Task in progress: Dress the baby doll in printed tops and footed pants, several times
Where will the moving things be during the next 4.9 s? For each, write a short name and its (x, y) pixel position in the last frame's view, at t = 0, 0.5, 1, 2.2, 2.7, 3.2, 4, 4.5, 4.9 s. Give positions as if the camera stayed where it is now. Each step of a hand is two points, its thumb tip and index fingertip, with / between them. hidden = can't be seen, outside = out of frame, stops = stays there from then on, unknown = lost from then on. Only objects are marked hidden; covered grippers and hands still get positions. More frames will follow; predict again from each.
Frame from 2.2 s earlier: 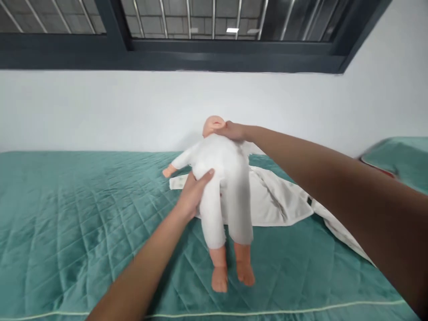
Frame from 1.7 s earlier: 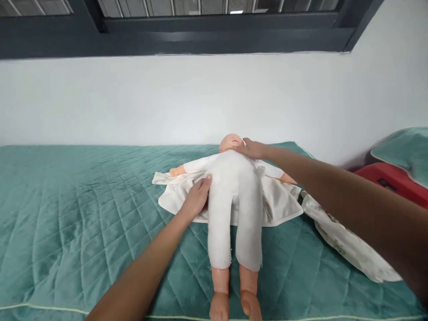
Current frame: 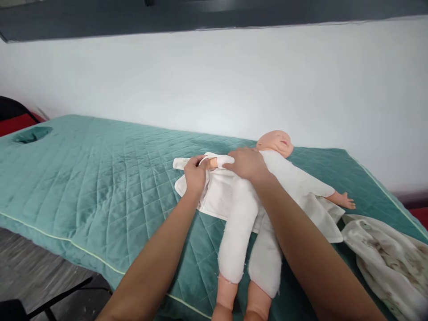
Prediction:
baby doll: (257, 192) (253, 190) (260, 183) (246, 179) (247, 181) (248, 182) (250, 181) (244, 179) (239, 175)
printed baby top: (234, 192) (231, 191) (251, 197) (263, 195) (260, 193) (245, 179) (239, 173) (234, 165) (247, 177)
left hand: (205, 158)/(207, 157) (204, 160)/(207, 157) (212, 165)/(212, 167) (234, 142)/(235, 148) (253, 163)/(249, 164) (221, 194)/(225, 187) (260, 154)/(258, 156) (299, 171)/(300, 169) (292, 178)/(296, 179)
right hand: (224, 163)/(229, 159) (222, 162)/(225, 157) (304, 175)/(299, 170) (274, 169)/(267, 166) unknown

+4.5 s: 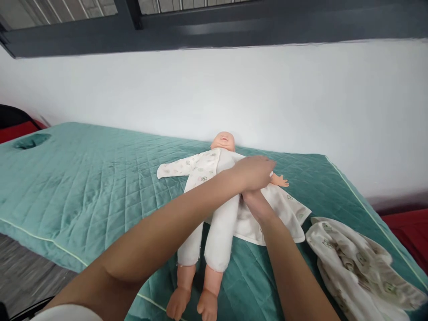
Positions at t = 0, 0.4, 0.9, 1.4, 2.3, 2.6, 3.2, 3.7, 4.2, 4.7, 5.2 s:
printed baby top: (211, 169) (225, 181) (241, 193) (239, 196) (242, 195) (245, 195) (244, 196) (237, 187) (223, 186) (219, 184) (214, 177)
left hand: (267, 175)/(270, 173) (267, 182)/(272, 183) (262, 173)/(269, 169) (261, 173)/(268, 170) (261, 180)/(264, 176) (267, 182)/(261, 179) (264, 179)/(263, 178) (246, 170)/(244, 168) (238, 168)/(250, 158) (214, 150)/(222, 144) (189, 173)/(192, 170)

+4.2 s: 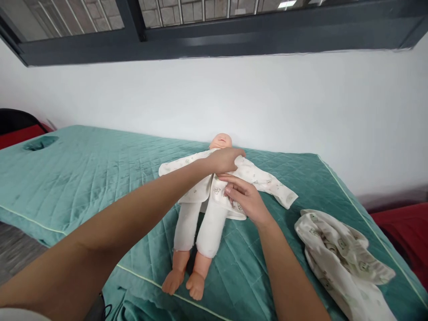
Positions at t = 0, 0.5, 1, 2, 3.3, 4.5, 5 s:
baby doll: (214, 182) (214, 182) (214, 182) (214, 182) (210, 184) (215, 175) (214, 169)
printed baby top: (219, 181) (217, 180) (212, 174) (213, 177) (215, 176) (222, 168) (221, 164)
left hand: (233, 165)/(244, 156) (211, 149)/(219, 143) (188, 170)/(191, 168) (189, 172)/(193, 170) (193, 171)/(202, 169) (202, 162)/(209, 161) (203, 161)/(209, 158)
right hand: (224, 187)/(218, 179) (239, 176)/(235, 173) (209, 202)/(208, 178) (210, 160)/(214, 150) (239, 174)/(234, 175) (239, 162)/(237, 168) unknown

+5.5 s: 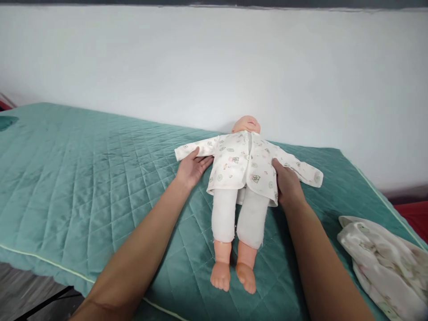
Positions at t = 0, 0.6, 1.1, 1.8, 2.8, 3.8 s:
left hand: (200, 147)/(206, 146) (178, 146)/(179, 139) (178, 149)/(167, 138) (238, 199)/(246, 168) (209, 172)/(205, 158) (203, 184)/(207, 174)
right hand: (272, 159)/(270, 164) (312, 168)/(314, 165) (317, 167)/(334, 159) (246, 199)/(249, 166) (274, 193)/(282, 182) (277, 210)/(282, 195)

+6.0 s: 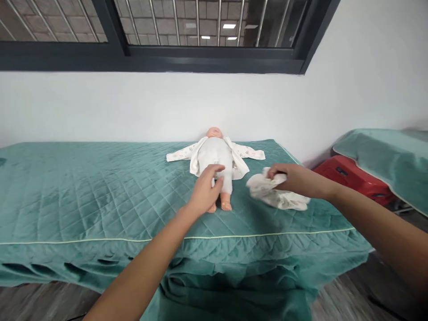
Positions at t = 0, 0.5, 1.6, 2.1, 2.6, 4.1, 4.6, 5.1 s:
printed footed pants: (276, 190) (221, 214) (203, 192) (200, 192) (205, 188) (221, 193) (218, 215) (221, 209)
left hand: (221, 177)/(225, 169) (206, 169)/(201, 180) (213, 157)/(213, 145) (217, 151)/(209, 163) (217, 156)/(222, 151) (229, 174)/(230, 177) (225, 196)/(226, 195) (233, 189)/(235, 189)
right hand: (275, 185)/(272, 183) (224, 156)/(213, 146) (192, 127)/(210, 136) (198, 136)/(202, 147) (212, 154)/(214, 158) (232, 172)/(231, 170) (225, 204)/(224, 203) (238, 194)/(237, 185)

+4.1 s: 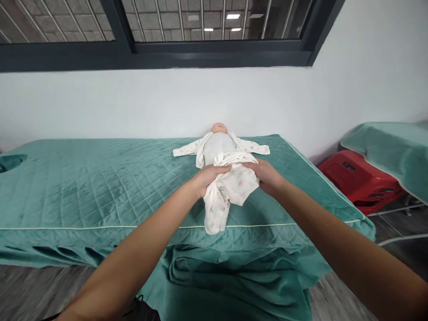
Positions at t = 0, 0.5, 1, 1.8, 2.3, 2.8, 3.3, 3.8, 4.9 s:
printed footed pants: (227, 185) (224, 206) (227, 201) (226, 178) (220, 178) (220, 175) (219, 173) (220, 172) (223, 171)
left hand: (235, 167)/(236, 170) (231, 188)/(231, 188) (239, 181)/(241, 181) (228, 153)/(226, 151) (221, 153)/(216, 151) (219, 149)/(216, 155) (220, 154)/(214, 155) (224, 159)/(223, 158) (220, 156)/(220, 156)
right hand: (238, 165)/(237, 163) (231, 196)/(230, 196) (243, 187)/(243, 179) (240, 161)/(239, 159) (225, 158)/(224, 153) (219, 155)/(222, 156) (219, 154)/(222, 153) (222, 149)/(226, 150) (220, 157)/(224, 155)

